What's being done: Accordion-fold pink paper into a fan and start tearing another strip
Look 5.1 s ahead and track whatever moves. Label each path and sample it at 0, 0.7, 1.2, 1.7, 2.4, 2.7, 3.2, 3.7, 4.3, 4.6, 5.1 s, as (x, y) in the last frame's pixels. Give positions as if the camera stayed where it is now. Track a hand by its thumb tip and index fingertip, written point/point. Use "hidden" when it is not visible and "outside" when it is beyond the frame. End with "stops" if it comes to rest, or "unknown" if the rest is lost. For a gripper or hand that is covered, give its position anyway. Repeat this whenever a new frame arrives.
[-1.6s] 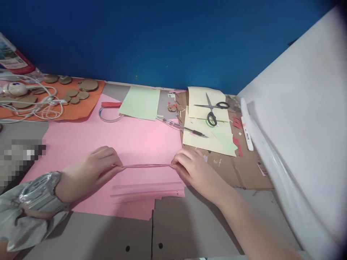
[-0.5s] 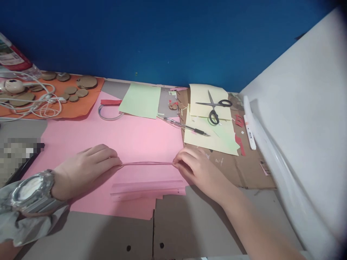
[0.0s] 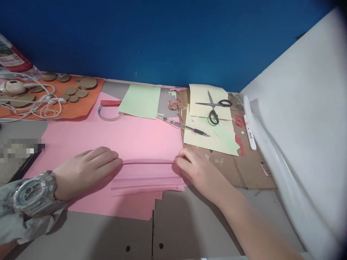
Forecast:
pleated pink paper: (148, 176) (149, 177) (150, 178) (150, 180) (148, 180) (153, 181) (152, 179) (151, 179) stops
left hand: (113, 167)/(119, 165) (118, 174)/(124, 162) (121, 166)/(126, 163) (117, 170)/(125, 168) (107, 184)/(122, 170) (131, 172)/(131, 166) (130, 166)/(134, 164) (126, 163)/(125, 165) (120, 165)/(123, 168) (113, 169)/(122, 173) (106, 181)/(125, 172)
right hand: (186, 166)/(179, 170) (182, 162)/(179, 169) (176, 164)/(172, 167) (185, 168)/(176, 173) (195, 183)/(173, 167) (202, 176)/(175, 171) (170, 165)/(168, 169) (172, 161)/(171, 167) (173, 162)/(173, 168) (180, 166)/(174, 171) (194, 179)/(174, 175)

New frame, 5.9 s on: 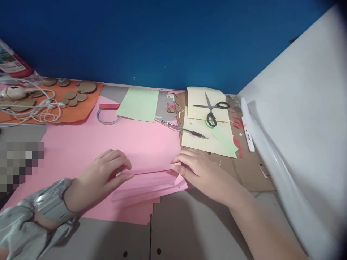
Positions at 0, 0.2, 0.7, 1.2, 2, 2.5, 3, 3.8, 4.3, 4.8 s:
pleated pink paper: (150, 183) (149, 185) (148, 176) (146, 175) (147, 181) (149, 183) (147, 187) (146, 176) (145, 174) (145, 171)
right hand: (176, 163)/(177, 173) (176, 168)/(179, 175) (181, 165)/(178, 168) (179, 166)/(175, 167) (163, 175)/(164, 176) (165, 175)/(161, 180) (159, 181)/(154, 186) (169, 167)/(179, 173) (172, 166)/(177, 172) (173, 167)/(178, 172)

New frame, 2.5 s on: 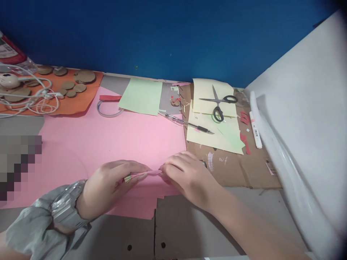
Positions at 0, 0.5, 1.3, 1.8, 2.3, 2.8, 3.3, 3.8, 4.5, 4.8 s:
pleated pink paper: (153, 178) (151, 182) (150, 171) (150, 169) (149, 166) (149, 166) (151, 164) (160, 178) (161, 161) (164, 154)
left hand: (143, 175)/(151, 173) (147, 178)/(153, 179) (133, 153)/(128, 162) (125, 157)/(126, 156) (124, 153)/(124, 153) (119, 150)/(120, 152) (134, 170)/(142, 154) (178, 165)/(170, 171) (141, 147)/(142, 148) (136, 136)/(142, 138)
right hand: (170, 170)/(166, 175) (163, 177)/(159, 181) (174, 162)/(184, 168) (178, 161)/(182, 168) (178, 162)/(183, 167) (188, 159)/(186, 162) (183, 166)/(180, 171) (178, 166)/(178, 169) (189, 143)/(192, 151) (194, 140)/(196, 149)

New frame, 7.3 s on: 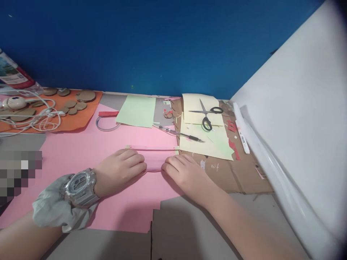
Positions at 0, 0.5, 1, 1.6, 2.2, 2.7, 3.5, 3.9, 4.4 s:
pleated pink paper: (154, 159) (152, 159) (153, 159) (153, 158) (150, 178) (151, 178) (150, 165) (150, 167) (150, 168)
left hand: (143, 169)/(144, 168) (141, 167)/(134, 169) (137, 164)/(140, 166) (140, 165)/(141, 162) (141, 166)/(136, 168) (147, 170)/(145, 167) (125, 157)/(127, 157) (123, 159)/(124, 162) (129, 158)/(127, 158)
right hand: (171, 170)/(166, 171) (166, 166)/(171, 168) (174, 169)/(167, 169) (171, 165)/(168, 167) (171, 166)/(174, 171) (163, 168)/(163, 170) (179, 161)/(177, 166) (185, 168)/(180, 171) (174, 162)/(176, 165)

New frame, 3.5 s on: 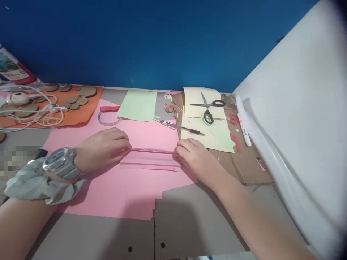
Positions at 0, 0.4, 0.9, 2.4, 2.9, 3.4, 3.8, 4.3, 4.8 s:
pleated pink paper: (152, 158) (152, 160) (152, 161) (153, 150) (155, 155) (154, 153) (154, 153) stops
left hand: (127, 150)/(129, 150) (126, 152)/(127, 155) (131, 151)/(129, 151) (128, 151)/(130, 149) (139, 159)/(144, 157) (127, 151)/(135, 155) (136, 161)/(143, 156) (134, 165)/(139, 166) unknown
right hand: (180, 154)/(179, 158) (186, 160)/(181, 164) (176, 155)/(177, 157) (184, 155)/(177, 157) (185, 159)/(173, 159) (182, 159)/(175, 161) (180, 162)/(169, 158) (173, 163)/(168, 166) (169, 160)/(173, 162)

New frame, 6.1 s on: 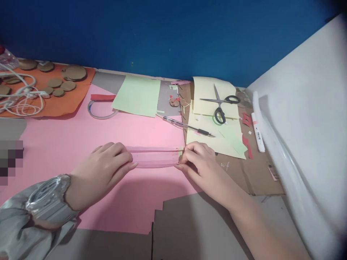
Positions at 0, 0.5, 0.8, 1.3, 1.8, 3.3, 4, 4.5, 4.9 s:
left hand: (133, 163)/(129, 165) (134, 165)/(127, 166) (134, 164)/(128, 165) (133, 163)/(127, 165) (130, 162)/(127, 166) (129, 160)/(128, 159) (152, 196)/(154, 162) (151, 192)/(153, 162) (150, 194)/(152, 163)
right hand: (181, 163)/(186, 167) (180, 164)/(183, 167) (181, 163)/(183, 167) (181, 161)/(185, 166) (181, 158)/(183, 161) (180, 159)/(178, 157) (178, 182)/(159, 164) (187, 182)/(170, 161) (194, 185)/(179, 165)

